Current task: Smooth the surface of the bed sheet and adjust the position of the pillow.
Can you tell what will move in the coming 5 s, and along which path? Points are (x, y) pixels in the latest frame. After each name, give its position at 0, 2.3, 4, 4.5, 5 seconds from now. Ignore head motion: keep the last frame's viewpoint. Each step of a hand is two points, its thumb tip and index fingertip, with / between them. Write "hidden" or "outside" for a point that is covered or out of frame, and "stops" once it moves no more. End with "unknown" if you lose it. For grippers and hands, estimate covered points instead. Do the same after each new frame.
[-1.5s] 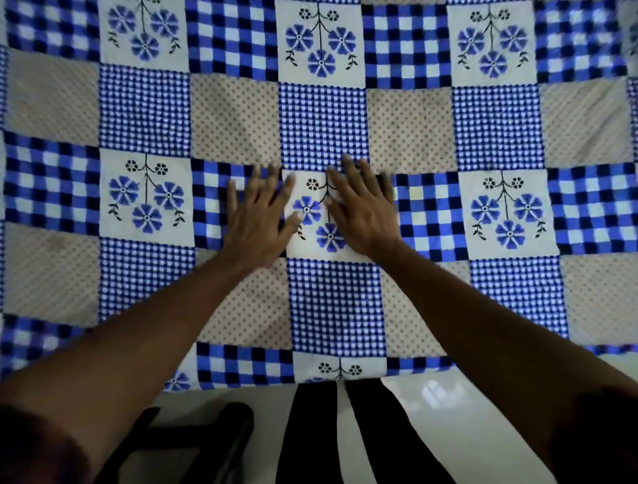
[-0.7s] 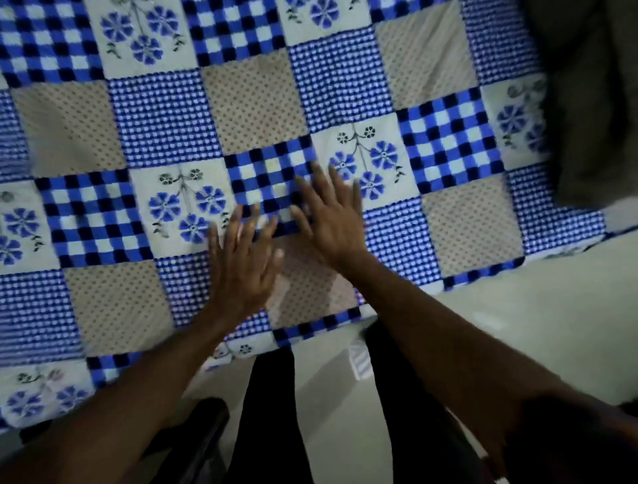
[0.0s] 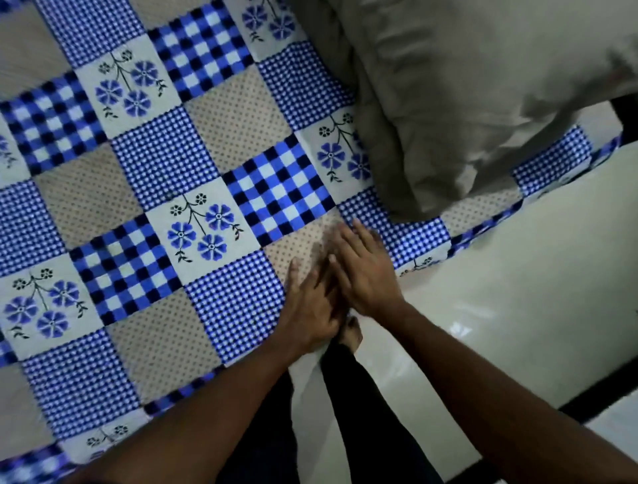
left hand: (344, 306)/(344, 272) (603, 110)/(562, 118) (620, 95)/(573, 113) unknown
right hand: (334, 257)/(334, 236) (551, 44)/(532, 75) (562, 115)/(531, 126) (574, 69)/(542, 87) (544, 40)/(522, 63)

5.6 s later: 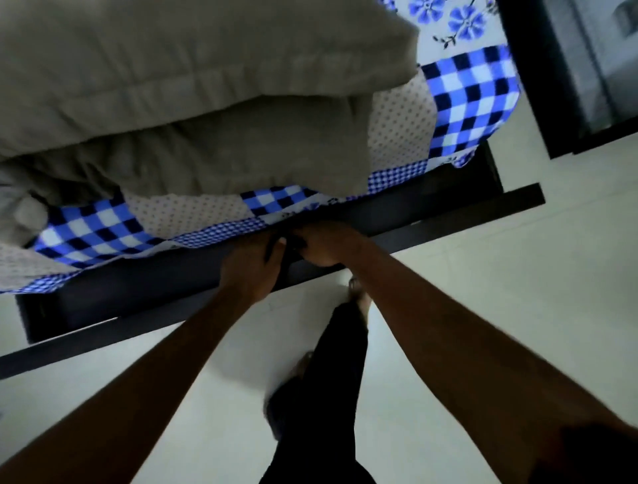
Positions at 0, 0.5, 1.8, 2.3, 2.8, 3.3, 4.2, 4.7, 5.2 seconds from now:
left hand: (282, 238)/(278, 237) (469, 189)/(450, 182) outside outside outside outside outside outside outside
right hand: (290, 240)/(287, 233) (469, 170)/(463, 171) outside outside outside outside outside outside outside

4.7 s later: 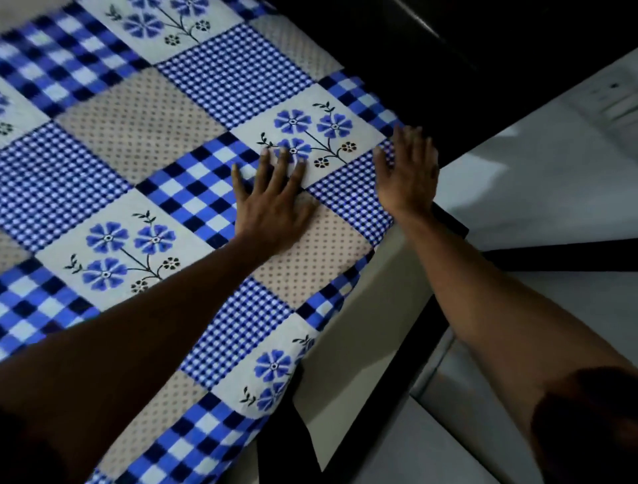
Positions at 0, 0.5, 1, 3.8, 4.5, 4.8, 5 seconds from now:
beige striped pillow: hidden hidden hidden outside (204, 126) (213, 133) (203, 141)
wrinkled olive pillow: hidden hidden hidden outside (255, 291) (260, 288) (276, 278)
left hand: (315, 197)/(299, 159) (327, 197)/(310, 155) (266, 320)/(258, 291) unknown
right hand: (381, 153)/(402, 133) (416, 129)/(412, 143) (273, 253)/(271, 239) unknown

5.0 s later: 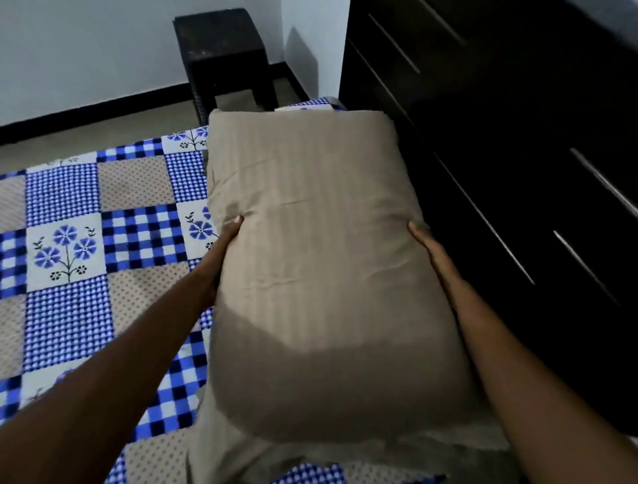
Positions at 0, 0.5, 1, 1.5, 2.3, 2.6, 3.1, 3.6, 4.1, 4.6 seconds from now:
beige striped pillow: (329, 274) (318, 197) (313, 183) (357, 229) (407, 345) (400, 341) (400, 341) (400, 341) (404, 359) (405, 342)
wrinkled olive pillow: (349, 454) (370, 331) (391, 279) (362, 230) (316, 153) (316, 153) (323, 151) (321, 150) (316, 155) (316, 155)
left hand: (242, 219)/(259, 234) (229, 136)/(256, 132) (287, 125)/(271, 145) (341, 245)/(305, 234) (318, 265)/(304, 268) (272, 202)/(276, 215) (290, 145)/(279, 153) (270, 158)/(273, 168) (335, 279)/(324, 279) (333, 270)/(317, 278)
right hand: (408, 220)/(397, 224) (414, 77)/(400, 93) (394, 121)/(401, 125) (515, 215)/(521, 192) (452, 265)/(475, 241) (405, 179)/(416, 160) (385, 128)/(400, 119) (385, 140)/(395, 125) (460, 256)/(479, 249) (457, 245)/(476, 235)

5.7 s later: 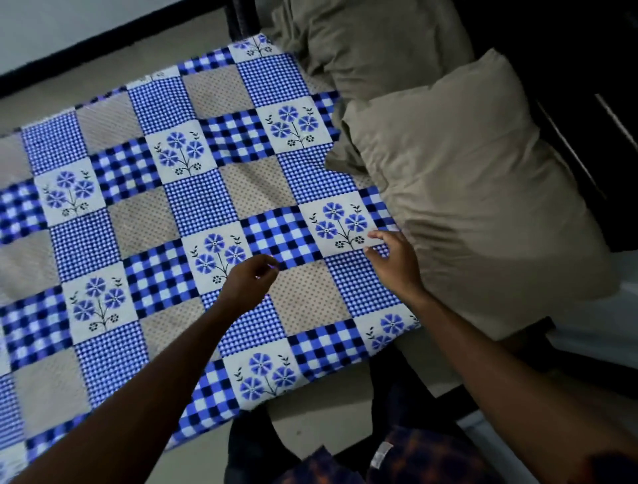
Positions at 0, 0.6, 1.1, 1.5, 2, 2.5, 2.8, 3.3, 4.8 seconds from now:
left hand: (276, 270)/(277, 267) (229, 288)/(233, 275) (274, 200)/(271, 174) (303, 195)/(299, 167) (300, 191)/(294, 163) (297, 191)/(293, 164) (285, 267)/(287, 240) (239, 377)/(249, 344) (31, 482)/(50, 450)
right hand: (366, 249)/(367, 238) (295, 307)/(310, 289) (286, 175)/(299, 159) (316, 147)/(328, 127) (320, 168)/(330, 153) (417, 240)/(423, 233) (377, 255)/(392, 239) (290, 323)/(312, 303) (67, 425)/(97, 405)

